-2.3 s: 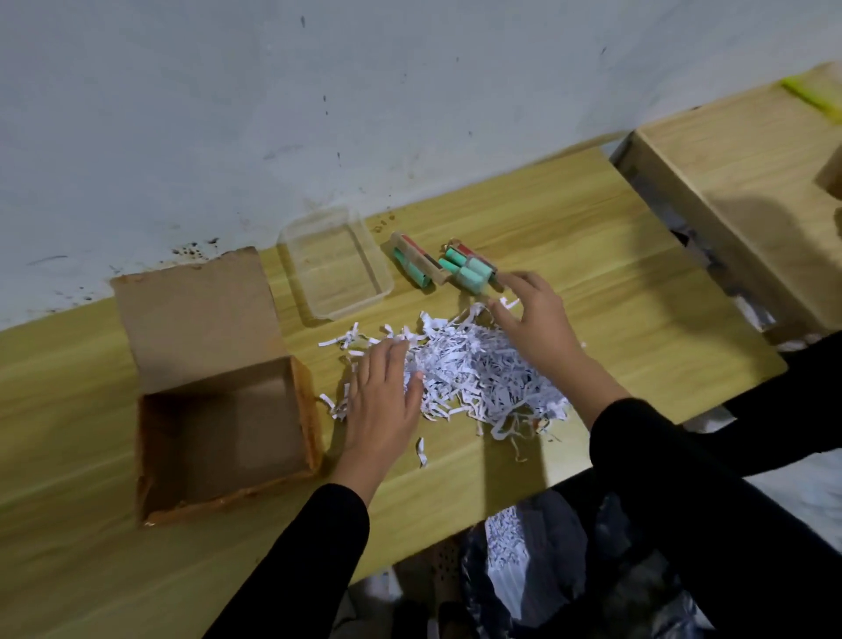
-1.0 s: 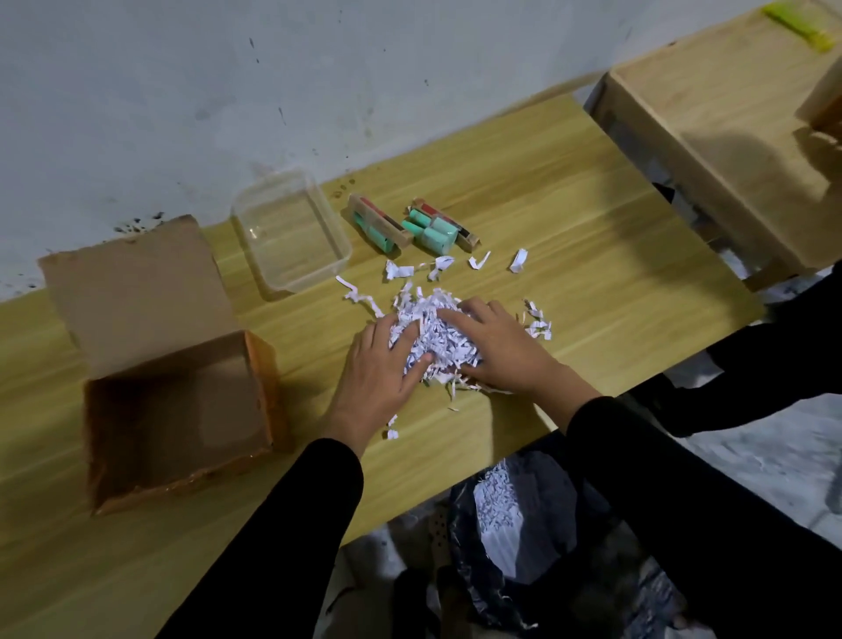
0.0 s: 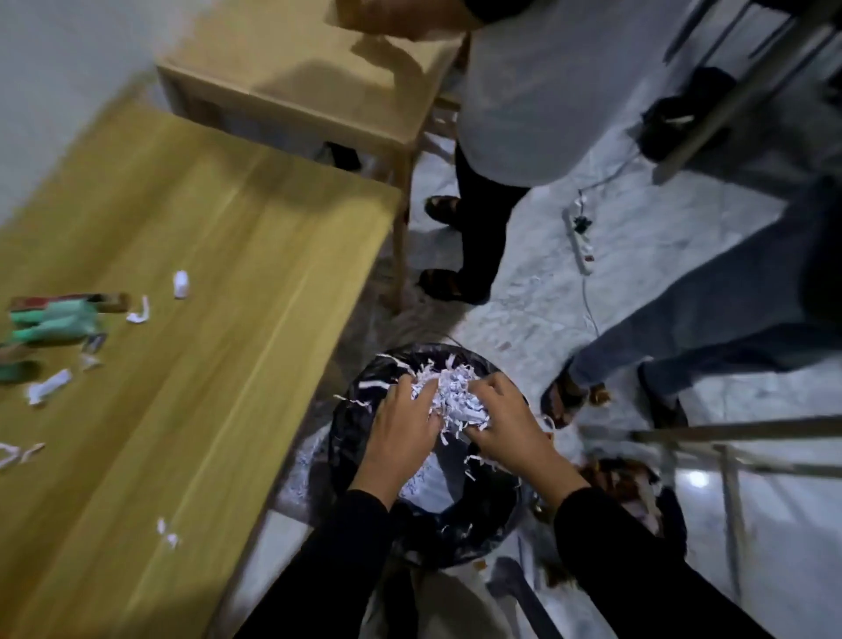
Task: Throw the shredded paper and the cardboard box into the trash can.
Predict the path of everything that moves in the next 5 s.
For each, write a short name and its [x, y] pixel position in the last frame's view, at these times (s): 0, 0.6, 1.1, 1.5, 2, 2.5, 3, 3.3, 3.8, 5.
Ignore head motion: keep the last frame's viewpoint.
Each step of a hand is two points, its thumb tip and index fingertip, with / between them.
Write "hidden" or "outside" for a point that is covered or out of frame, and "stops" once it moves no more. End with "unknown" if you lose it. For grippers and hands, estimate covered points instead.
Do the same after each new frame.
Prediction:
pile of white shredded paper: [451, 397] [412, 467] stops
small bunch of white paper scraps: [72, 369] [72, 369] [72, 369] [72, 369] [68, 363] [93, 363] [83, 379] [47, 409] [132, 436] hidden
left hand: [435, 406]/[432, 371] [439, 430]/[429, 406] [301, 406]/[291, 377] [121, 488]/[48, 489] [94, 404]/[21, 394] [90, 386]/[66, 359] [53, 476]/[23, 467] [53, 488]/[17, 477] [64, 484]/[25, 474] [128, 434]/[110, 397]
right hand: [462, 425]/[464, 388] [465, 446]/[465, 406] [342, 360]/[329, 320] [174, 411]/[181, 324] [123, 366]/[132, 309] [110, 375]/[98, 347] [90, 461]/[65, 364] [67, 455]/[39, 410] [127, 443]/[152, 437] [274, 365]/[262, 335]

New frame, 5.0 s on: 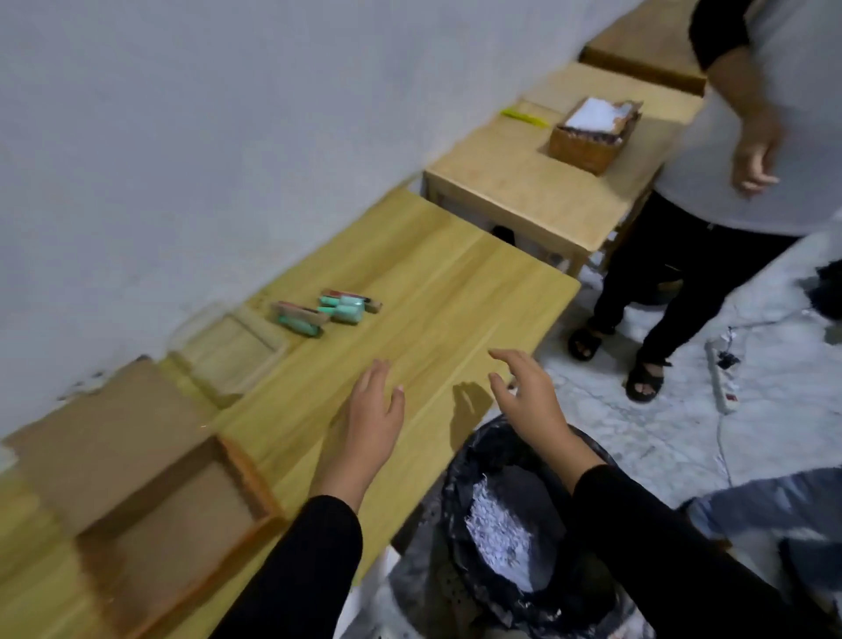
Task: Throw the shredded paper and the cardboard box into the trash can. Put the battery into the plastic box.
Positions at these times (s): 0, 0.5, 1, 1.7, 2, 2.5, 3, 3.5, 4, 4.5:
open cardboard box: [145, 501] [171, 492] [304, 383] [580, 472] [540, 516] [505, 530] [505, 530] hidden hidden hidden
wide pack of green batteries: [347, 307] [347, 307] [347, 307] [347, 307] [347, 307] [347, 307] [347, 307] [336, 293] [292, 299] [289, 303]
left hand: [397, 384]/[387, 359] [63, 570]/[20, 565] [226, 437]/[207, 403] [559, 463]/[552, 431] [542, 490]/[531, 467] [542, 415]/[535, 385] [224, 347]/[203, 334] [207, 355]/[180, 347] [207, 356]/[178, 340] [205, 361]/[176, 348]
right hand: [492, 373]/[487, 351] [217, 465]/[230, 415] [355, 393]/[353, 352] [660, 511]/[665, 480] [624, 529]/[629, 510] [612, 425]/[627, 394] [373, 323]/[374, 297] [332, 299]/[338, 277] [281, 320]/[296, 285] [284, 337]/[295, 285]

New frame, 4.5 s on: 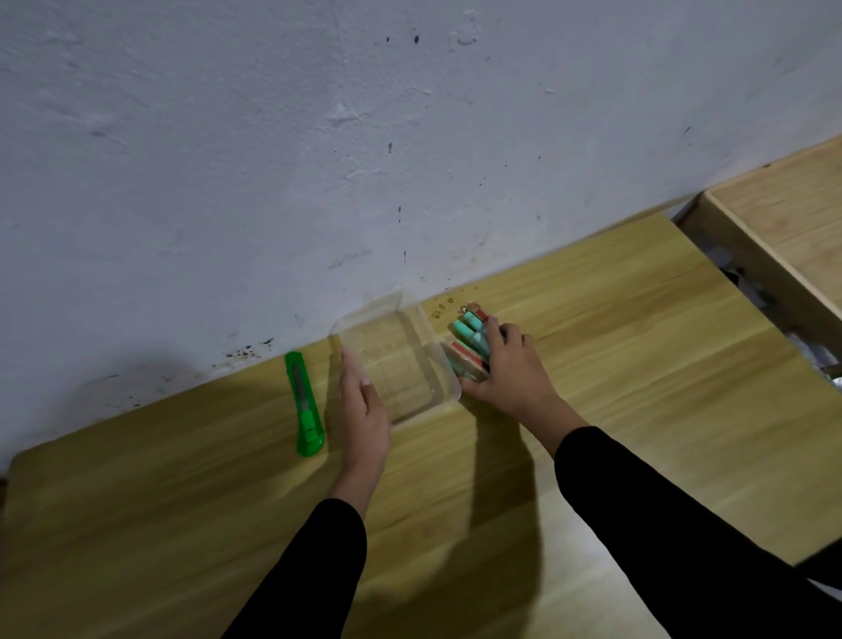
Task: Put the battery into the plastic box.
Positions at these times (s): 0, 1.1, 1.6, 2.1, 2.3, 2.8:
wide pack of green batteries: [474, 331] [391, 338] [387, 338] [392, 338] stops
narrow pack of green batteries: [463, 361] [387, 374] [383, 370] [386, 381] [379, 372] [373, 364]
right hand: [458, 377]/[490, 313] [392, 392]/[400, 320] [377, 379]/[399, 326] [397, 403]/[384, 354] [379, 395]/[380, 354] [380, 405]/[375, 348]

